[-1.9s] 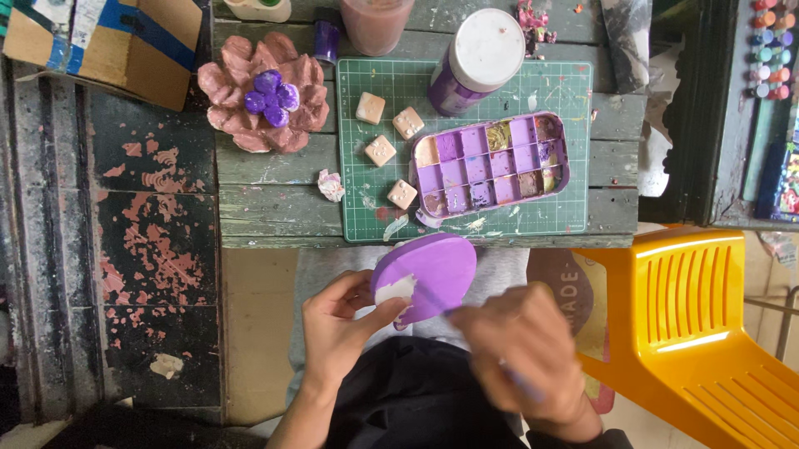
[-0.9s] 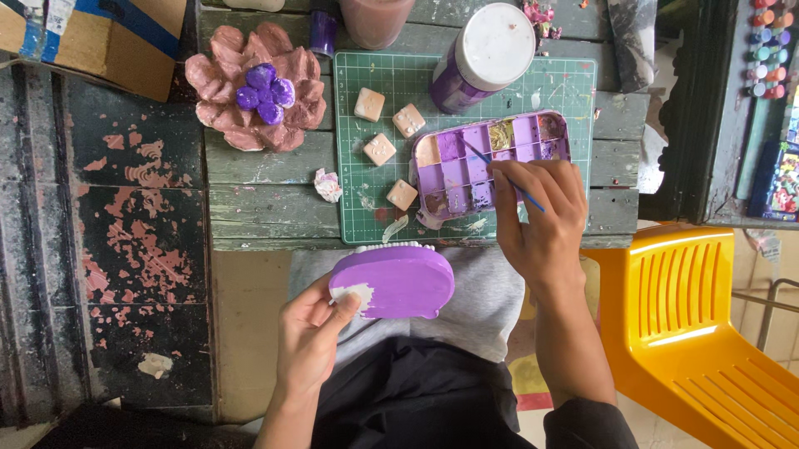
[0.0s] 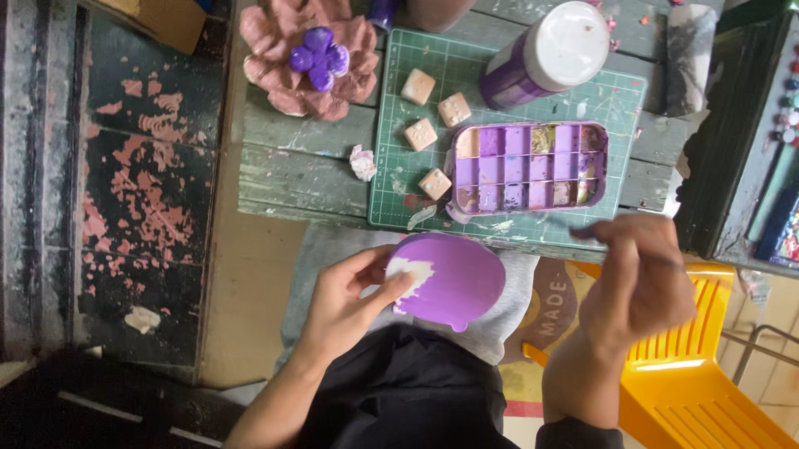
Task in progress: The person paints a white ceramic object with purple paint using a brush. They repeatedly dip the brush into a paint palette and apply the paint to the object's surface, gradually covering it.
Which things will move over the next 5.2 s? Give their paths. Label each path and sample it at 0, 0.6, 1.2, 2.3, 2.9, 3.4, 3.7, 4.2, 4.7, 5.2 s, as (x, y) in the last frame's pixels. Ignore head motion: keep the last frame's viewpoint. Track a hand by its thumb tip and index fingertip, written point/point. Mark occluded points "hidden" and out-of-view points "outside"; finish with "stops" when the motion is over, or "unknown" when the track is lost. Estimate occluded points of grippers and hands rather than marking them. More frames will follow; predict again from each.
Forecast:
thin blue paintbrush: (612, 242) (523, 321) (519, 349) (513, 350) (528, 336) (531, 338) (534, 353) (515, 357) (487, 363) (510, 344)
left hand: (409, 282)/(408, 254) (427, 300)/(425, 269) (434, 298)/(426, 264) (434, 304)/(426, 273) (419, 307)/(414, 267) (422, 304)/(415, 265) (432, 306)/(424, 274) stops
right hand: (616, 236)/(606, 226) (505, 305)/(506, 297) (510, 336)/(509, 328) (519, 347)/(512, 333) (533, 348)/(530, 330) (538, 353)/(533, 335) (534, 354)/(534, 339) (511, 349)/(502, 331) (494, 356)/(484, 338) (508, 344)/(500, 322)

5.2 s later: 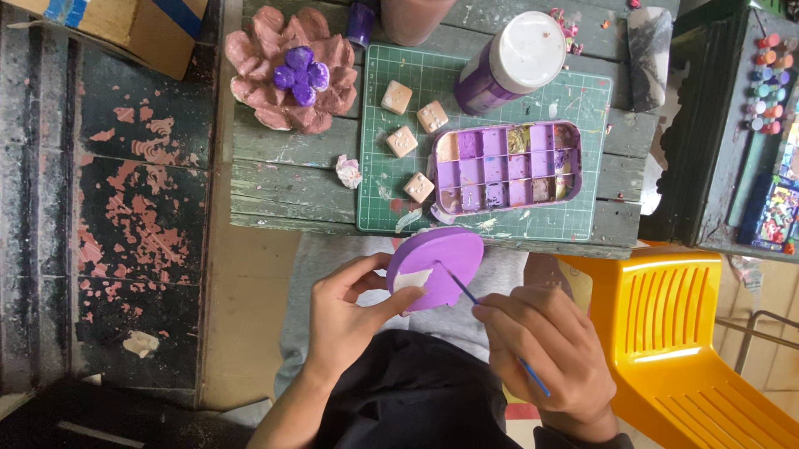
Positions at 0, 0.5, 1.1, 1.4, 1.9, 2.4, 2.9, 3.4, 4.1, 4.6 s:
thin blue paintbrush: (493, 327) (475, 340) (484, 340) (489, 334) (462, 356) (486, 343) (474, 351) (475, 348) (477, 348) (481, 344)
right hand: (492, 328)/(482, 306) (484, 339)/(476, 318) (484, 341)/(472, 316) (487, 339)/(476, 313) (475, 355)/(462, 330) (484, 348)/(476, 322) (481, 350)/(468, 327) (479, 355)/(468, 326) (480, 352)/(469, 326) (488, 345)/(477, 324)

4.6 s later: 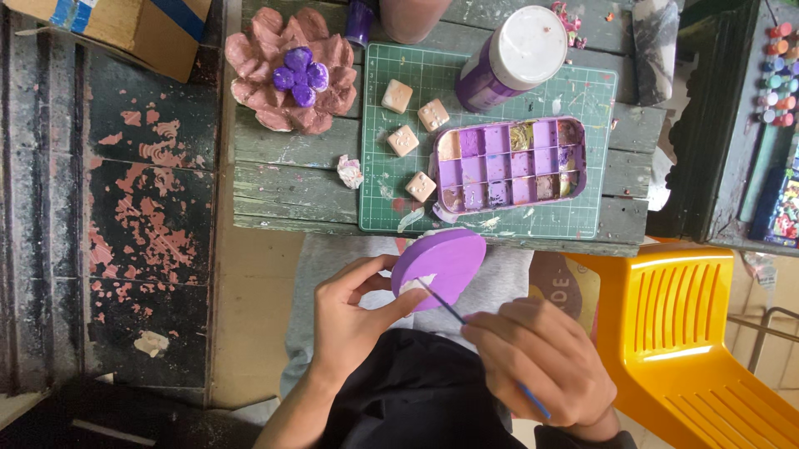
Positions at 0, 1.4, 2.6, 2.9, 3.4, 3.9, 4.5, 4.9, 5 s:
oval ceramic piece painted purple: (439, 268) (441, 270) (429, 289) (428, 294) (430, 294) (455, 299) (431, 280) (409, 273) (406, 273)
thin blue paintbrush: (483, 345) (502, 337) (559, 241) (551, 232) (552, 239) (591, 261) (550, 262) (530, 269) (528, 269)
left hand: (421, 294)/(406, 262) (421, 295)/(413, 266) (381, 281)/(397, 265) (380, 281)/(396, 267) (382, 282)/(396, 267) (354, 335)/(404, 256) (459, 353)/(403, 227) (415, 351)/(367, 210) (408, 348)/(365, 209)
right hand: (490, 346)/(479, 325) (504, 335)/(496, 318) (480, 377)/(558, 249) (474, 365)/(547, 239) (473, 364)/(553, 243) (483, 372)/(595, 265) (459, 354)/(556, 254) (463, 378)/(534, 263) (466, 381)/(529, 265)

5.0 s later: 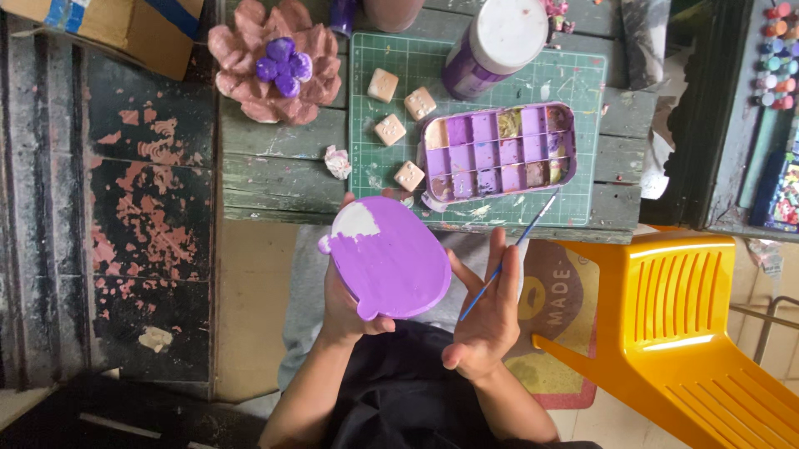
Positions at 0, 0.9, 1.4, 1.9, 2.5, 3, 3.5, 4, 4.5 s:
oval ceramic piece painted purple: (390, 258) (392, 267) (393, 272) (373, 270) (380, 275) (389, 285) (390, 300) (391, 307) (391, 310)
thin blue paintbrush: (511, 253) (514, 246) (515, 251) (530, 201) (520, 152) (523, 151) (526, 283) (507, 322) (516, 325)
left hand: (389, 332)/(351, 197) (371, 331)/(359, 211) (333, 320)/(366, 213) (320, 320)/(343, 219) (317, 317)/(363, 217) (320, 331)/(377, 224) (321, 339)/(379, 230) (321, 348)/(390, 244) (318, 349)/(395, 247)
right hand: (448, 364)/(514, 249) (420, 337)/(512, 243) (413, 338)/(510, 251) (535, 200)/(524, 188) (515, 147)/(509, 144) (522, 144)/(511, 143) (542, 283)/(527, 282) (496, 332)/(499, 324) (497, 325)/(501, 317)

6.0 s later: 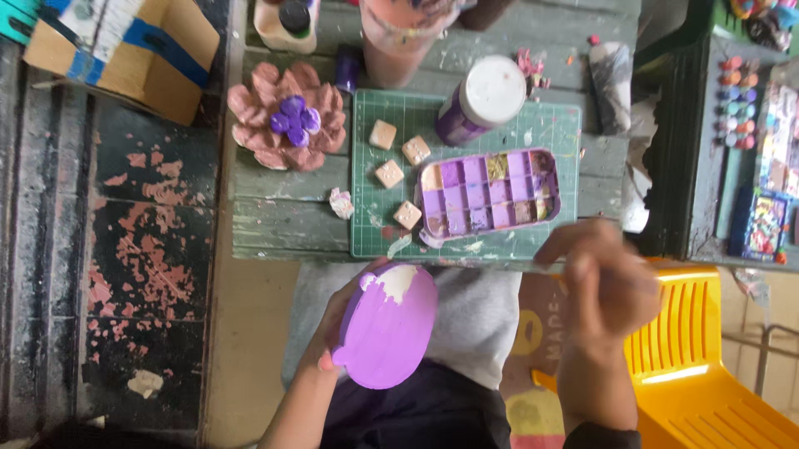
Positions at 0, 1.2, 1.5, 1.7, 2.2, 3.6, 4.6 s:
oval ceramic piece painted purple: (388, 324) (405, 274) (407, 279) (402, 278) (389, 284) (380, 297) (382, 300)
thin blue paintbrush: (577, 259) outside outside outside (617, 29) (519, 185) (513, 176)
left hand: (326, 367)/(391, 259) (397, 330)/(388, 221) (398, 331)/(388, 224) (394, 330)/(385, 223) (358, 344)/(374, 225) (347, 351)/(362, 244) (337, 345)/(371, 245)
right hand: (580, 250)/(568, 253) outside outside outside outside/(650, 26) (507, 183)/(499, 180) (504, 176)/(497, 176)

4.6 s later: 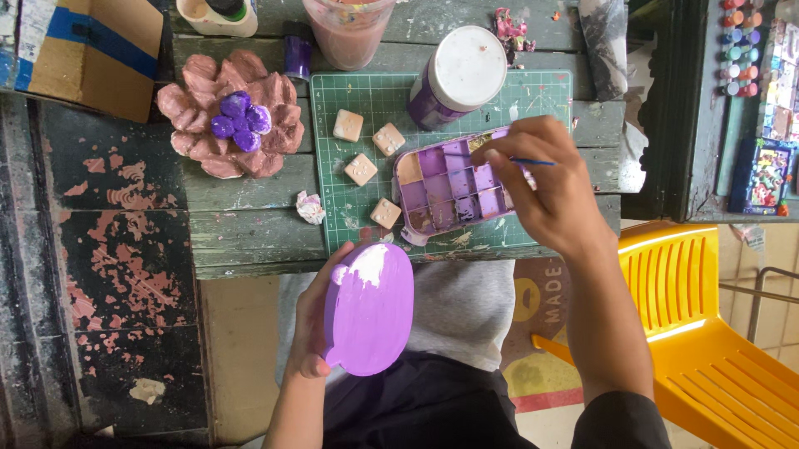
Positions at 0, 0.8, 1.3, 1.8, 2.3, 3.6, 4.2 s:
thin blue paintbrush: (502, 158) (460, 152) (444, 160) (449, 151) (446, 154) (498, 166) (501, 154)
left hand: (324, 368)/(354, 246) (322, 365)/(354, 245) (318, 366)/(352, 245) (317, 365)/(353, 243) (317, 364)/(352, 242) (315, 355)/(349, 233) (314, 354)/(348, 234)
right hand: (493, 159)/(485, 159) (448, 155)/(458, 150) (438, 164)/(460, 164) (441, 154)/(465, 158) (437, 161)/(449, 156) (484, 168)/(474, 161) (494, 163)/(483, 157)

